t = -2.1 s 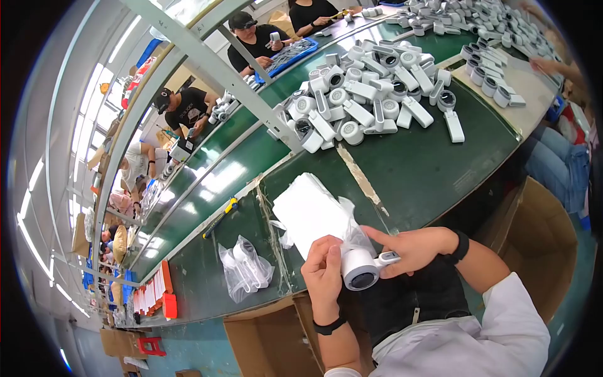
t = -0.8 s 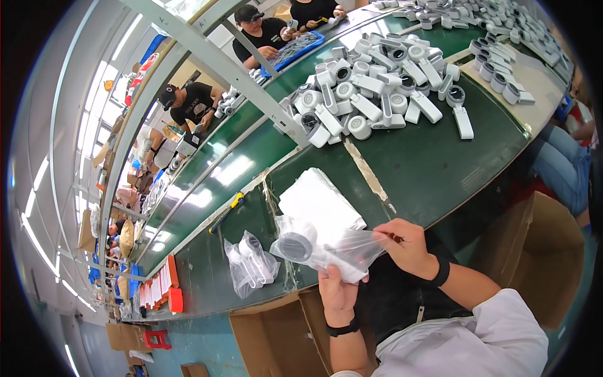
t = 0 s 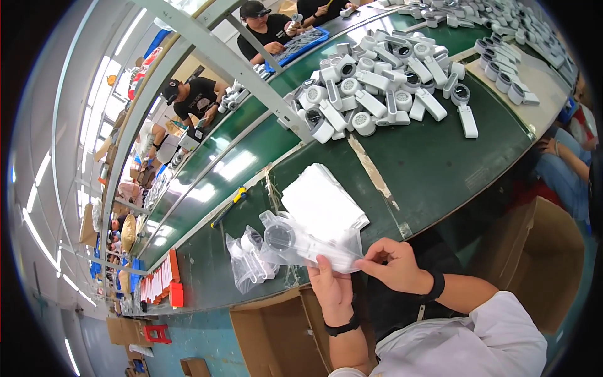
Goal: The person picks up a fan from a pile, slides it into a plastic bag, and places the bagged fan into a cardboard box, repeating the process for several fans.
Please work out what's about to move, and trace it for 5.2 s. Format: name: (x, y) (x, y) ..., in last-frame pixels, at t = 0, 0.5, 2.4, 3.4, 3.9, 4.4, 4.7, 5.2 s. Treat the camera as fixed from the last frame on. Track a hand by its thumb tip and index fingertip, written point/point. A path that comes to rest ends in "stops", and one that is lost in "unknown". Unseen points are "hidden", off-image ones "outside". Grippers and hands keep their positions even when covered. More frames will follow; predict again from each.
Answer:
white handheld fan: (306, 248) (211, 286) (236, 274) (237, 277) (236, 274) (236, 271) stops
clear plastic bag: (309, 247) (211, 286) (236, 275) (237, 277) (236, 274) stops
left hand: (318, 255)/(311, 239) (225, 292)/(223, 295) (247, 295)/(239, 296) (255, 297)/(239, 298) (252, 289)/(232, 290) (252, 289)/(240, 291) (254, 286)/(247, 286) (244, 290)/(242, 290)
right hand: (359, 265)/(366, 260) (383, 222)/(386, 221) (388, 224)/(391, 224) (388, 225)/(391, 224) stops

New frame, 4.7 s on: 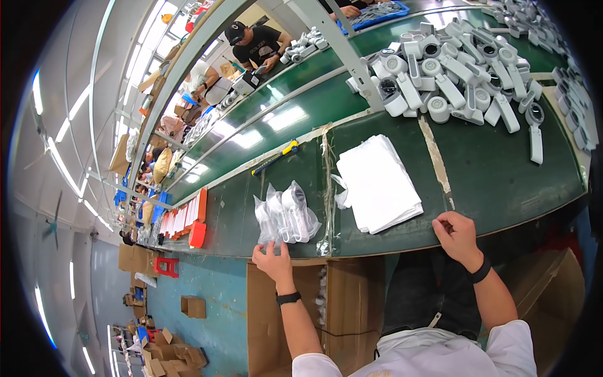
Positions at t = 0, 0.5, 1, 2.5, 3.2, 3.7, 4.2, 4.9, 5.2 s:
white handheld fan: (535, 132) (535, 132) (535, 132) (474, 215) (470, 220) (450, 246) (418, 254) (421, 248) (419, 246)
left hand: (280, 245)/(274, 243) (270, 248)/(267, 247) (332, 222)/(334, 223) (386, 208)/(384, 207) (376, 199)/(374, 194) (382, 211)/(381, 202) (388, 221)/(388, 213) (381, 221)/(382, 216) (381, 224)/(382, 219)
right hand: (436, 221)/(439, 222) (433, 224)/(437, 222) (515, 145)/(525, 135) (466, 236)/(459, 220) (462, 242)/(454, 226) (444, 271)/(435, 259) (428, 274)/(423, 223) (430, 266)/(429, 213) (426, 261)/(418, 216)

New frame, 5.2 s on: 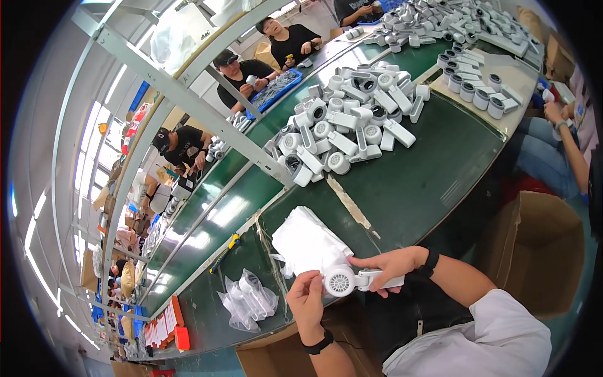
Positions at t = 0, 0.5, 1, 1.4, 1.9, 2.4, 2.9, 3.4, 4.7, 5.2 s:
white handheld fan: (359, 280) (352, 268) (350, 255) (343, 261) (274, 288) (218, 334) (229, 315) stops
clear plastic bag: (313, 249) (314, 248) (349, 255) (341, 259) (286, 283) (219, 334) (228, 316) stops
white handheld fan: (393, 127) (393, 127) (393, 127) (393, 127) (393, 127) (393, 127) (393, 127) (393, 127) (415, 159) (387, 221)
left hand: (318, 277)/(318, 273) (323, 273)/(322, 270) (358, 286)/(349, 276) (348, 283)/(345, 266) (307, 302)/(292, 291) (230, 344)/(225, 348) (235, 331)/(235, 331) (303, 283)/(299, 281) (324, 264)/(320, 263) (323, 259)/(321, 258)
right hand: (371, 288)/(351, 257) (358, 285)/(351, 255) (358, 262)/(359, 230) (356, 257)/(355, 245) (368, 265)/(365, 262) (371, 253)/(373, 251) (371, 254)/(372, 252) (382, 222)/(382, 213) (435, 159)/(425, 166) (392, 253)/(386, 244)

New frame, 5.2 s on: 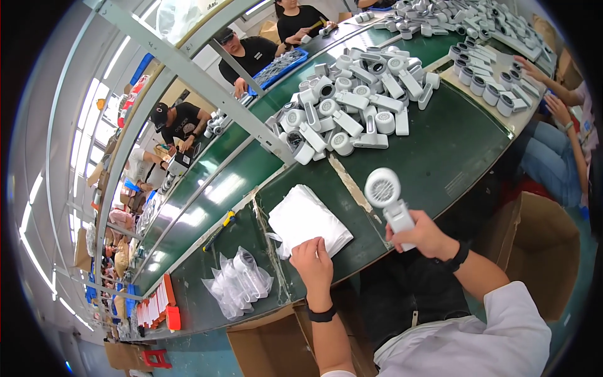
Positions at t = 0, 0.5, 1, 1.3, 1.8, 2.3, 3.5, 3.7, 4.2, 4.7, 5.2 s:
white handheld fan: (392, 206) (341, 209) (347, 207) (348, 207) (368, 260) (349, 255) (343, 237) (331, 248) (230, 306) (220, 306) (216, 301)
clear plastic bag: (310, 224) (307, 224) (306, 226) (309, 227) (310, 228) (307, 227) (341, 238) (331, 249) (233, 301) (219, 306) (216, 302)
left hand: (322, 241)/(320, 240) (324, 239)/(321, 238) (303, 243)/(307, 243) (319, 245)/(316, 245) (322, 243)/(317, 241) (312, 254)/(310, 249) (351, 265)/(340, 250) (350, 266)/(341, 247) (250, 312)/(238, 308) (227, 314)/(220, 315) (253, 277)/(227, 282)
right hand: (395, 240)/(389, 230) (335, 241)/(339, 231) (347, 236)/(351, 226) (350, 235)/(354, 224) (385, 267)/(368, 237) (363, 263)/(343, 243) (352, 248)/(349, 228) (353, 247)/(349, 233) (365, 255)/(364, 252) (365, 249)/(366, 248) (367, 247)/(368, 246)

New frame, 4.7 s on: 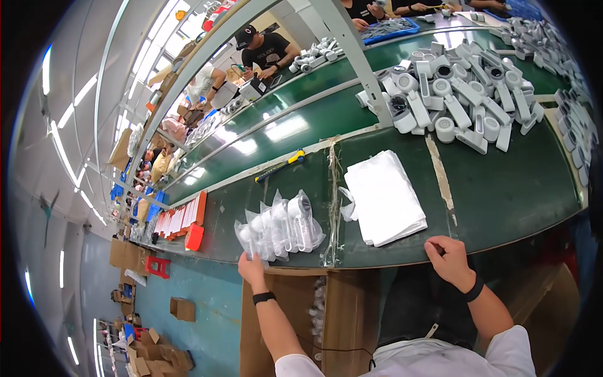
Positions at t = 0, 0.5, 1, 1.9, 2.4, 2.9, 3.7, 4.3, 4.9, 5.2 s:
bunch of bagged white fans: (280, 227) (280, 227) (276, 225) (278, 222) (278, 221) (278, 222) (240, 243) (278, 319) (315, 307) (319, 322)
left hand: (254, 253)/(246, 251) (301, 227)/(270, 221) (298, 233)/(273, 226) (294, 237)/(277, 229) (293, 238)/(278, 230) (293, 238)/(278, 234) (265, 264)/(243, 261) (297, 328)/(282, 329) (328, 304)/(320, 310) (335, 299)/(332, 304)
right hand: (430, 244)/(430, 242) (431, 243)/(432, 241) (430, 246)/(431, 245) (431, 247)/(432, 246) (431, 246)/(432, 246) (430, 246)/(431, 246) (435, 245)/(435, 244) (322, 271)/(314, 257) (328, 273)/(313, 258) (332, 277)/(316, 262)

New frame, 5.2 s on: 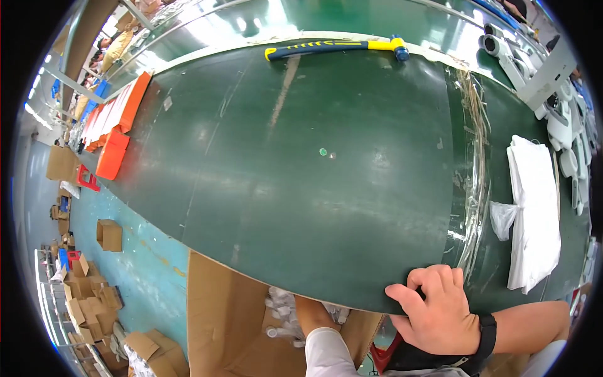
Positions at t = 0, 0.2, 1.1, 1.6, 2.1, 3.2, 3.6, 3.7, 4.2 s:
white handheld fan: (580, 193) (580, 193) (580, 193) (570, 184) (570, 201) (560, 268) (544, 307) (533, 332) (533, 301)
clear plastic bag: hidden hidden (522, 212) (522, 212) (522, 212) (540, 229) stops
left hand: (306, 270)/(298, 273) (296, 268)/(290, 269) (361, 314)/(363, 298) (443, 244)/(438, 237) (444, 246)/(438, 238) (540, 266)/(539, 259) (539, 270)/(532, 262) (540, 270)/(533, 263) (534, 279)/(531, 271)
right hand: (403, 312)/(394, 291) (401, 312)/(394, 291) (465, 347)/(483, 321) (575, 186)/(574, 189) (565, 222)/(561, 217) (540, 305)/(546, 279) (536, 327)/(540, 302) (530, 341)/(543, 303) (530, 322)/(533, 283)

